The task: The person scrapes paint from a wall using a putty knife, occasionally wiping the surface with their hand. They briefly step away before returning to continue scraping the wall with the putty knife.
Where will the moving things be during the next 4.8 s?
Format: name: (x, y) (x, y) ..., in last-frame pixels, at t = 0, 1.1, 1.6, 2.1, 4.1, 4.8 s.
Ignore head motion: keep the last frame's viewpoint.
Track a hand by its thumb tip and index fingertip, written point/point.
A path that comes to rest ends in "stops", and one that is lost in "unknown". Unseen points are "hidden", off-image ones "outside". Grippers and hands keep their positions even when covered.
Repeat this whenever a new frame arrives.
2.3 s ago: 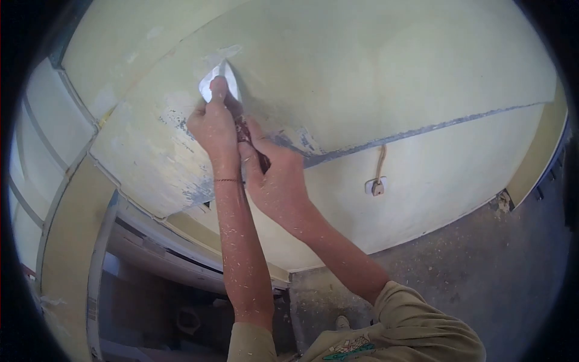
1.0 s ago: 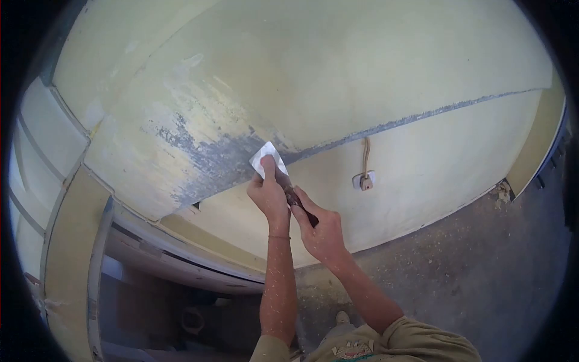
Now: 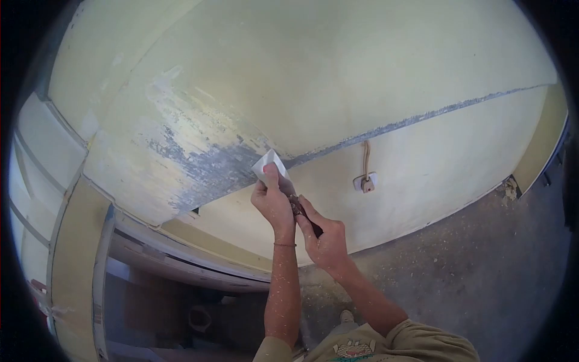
putty knife with dark red handle: (289, 194) (288, 189) (160, 111) (297, 192) hidden (374, 279)
left hand: (265, 164)/(279, 170) (265, 161)/(278, 167) (142, 92)/(156, 100) (273, 162)/(287, 170) (317, 330)/(312, 330) (352, 283)/(351, 275)
right hand: (300, 219)/(301, 199) (298, 215)/(301, 191) (179, 143)/(181, 116) (308, 217)/(309, 196) (418, 296)/(422, 292) (378, 288)/(383, 291)

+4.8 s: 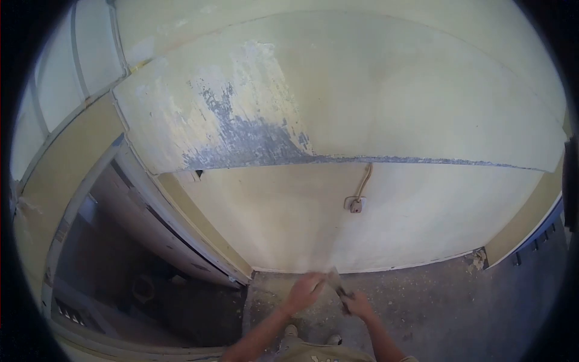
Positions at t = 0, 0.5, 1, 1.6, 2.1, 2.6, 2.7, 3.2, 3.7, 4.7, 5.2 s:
putty knife with dark red handle: (339, 290) (313, 191) (310, 155) (294, 146) (298, 135) (290, 134) (295, 142) (273, 74) (296, 166) (294, 181) (306, 179)
left hand: (324, 283)/(324, 276) (349, 173)/(328, 175) (341, 131)/(317, 135) (332, 120)/(318, 119) (336, 112)/(311, 113) (332, 107)/(305, 107) (336, 119)/(311, 118) (313, 36)/(285, 42) (338, 146)/(315, 143) (337, 163)/(315, 159) (345, 162)/(321, 162)
right hand: (342, 298)/(344, 303) (314, 220)/(320, 211) (313, 175)/(317, 162) (296, 166)/(295, 154) (305, 149)/(306, 136) (291, 155)/(296, 137) (296, 166)/(303, 147) (276, 97)/(282, 82) (299, 185)/(304, 171) (298, 199)/(300, 188) (309, 192)/(313, 179)

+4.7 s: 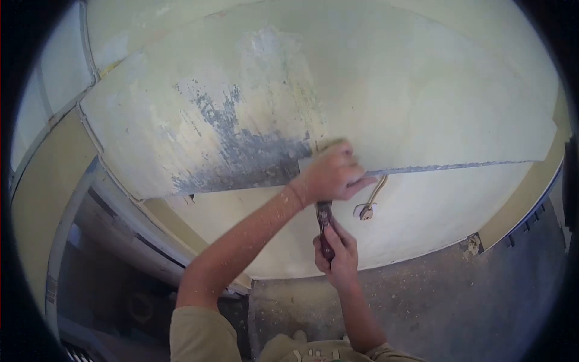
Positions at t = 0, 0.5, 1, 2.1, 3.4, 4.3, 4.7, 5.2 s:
putty knife with dark red handle: (323, 206) (336, 203) (333, 104) (354, 204) (364, 291) (295, 215) (294, 194) (294, 148)
left hand: (373, 184)/(348, 180) (381, 182)/(354, 183) (391, 77)/(361, 73) (387, 183)/(377, 183) (278, 334)/(278, 337) (290, 200)/(303, 212) (283, 164)/(287, 186) (275, 110)/(289, 129)
right hand: (330, 227)/(325, 211) (345, 220)/(342, 201) (345, 120)/(329, 106) (358, 213)/(353, 200) (367, 309)/(368, 307) (294, 180)/(299, 187) (297, 145)/(295, 154) (291, 94)/(291, 111)

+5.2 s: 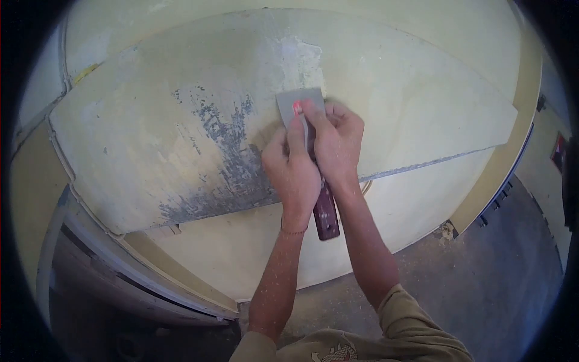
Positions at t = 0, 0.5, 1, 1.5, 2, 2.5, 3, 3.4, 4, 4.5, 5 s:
putty knife with dark red handle: (314, 161) (316, 146) (328, 193) (328, 200) (324, 164) (315, 146) (312, 189) (307, 184) (296, 163) (294, 164) (288, 149)
left hand: (295, 122)/(306, 142) (295, 99)/(307, 121) (309, 158)/(320, 172) (310, 159)/(322, 170) (300, 111)/(315, 137) (281, 93)/(299, 109) (286, 142)/(301, 163) (279, 132)/(294, 155) (266, 104)/(284, 132) (259, 97)/(285, 122) (256, 83)/(276, 102)
right hand: (309, 106)/(308, 124) (308, 86)/(311, 104) (318, 143)/(320, 157) (319, 149)/(321, 163) (310, 102)/(314, 119) (297, 82)/(305, 100) (298, 134)/(303, 148) (292, 126)/(299, 138) (284, 93)/(288, 110) (280, 89)/(284, 108) (277, 78)/(281, 97)

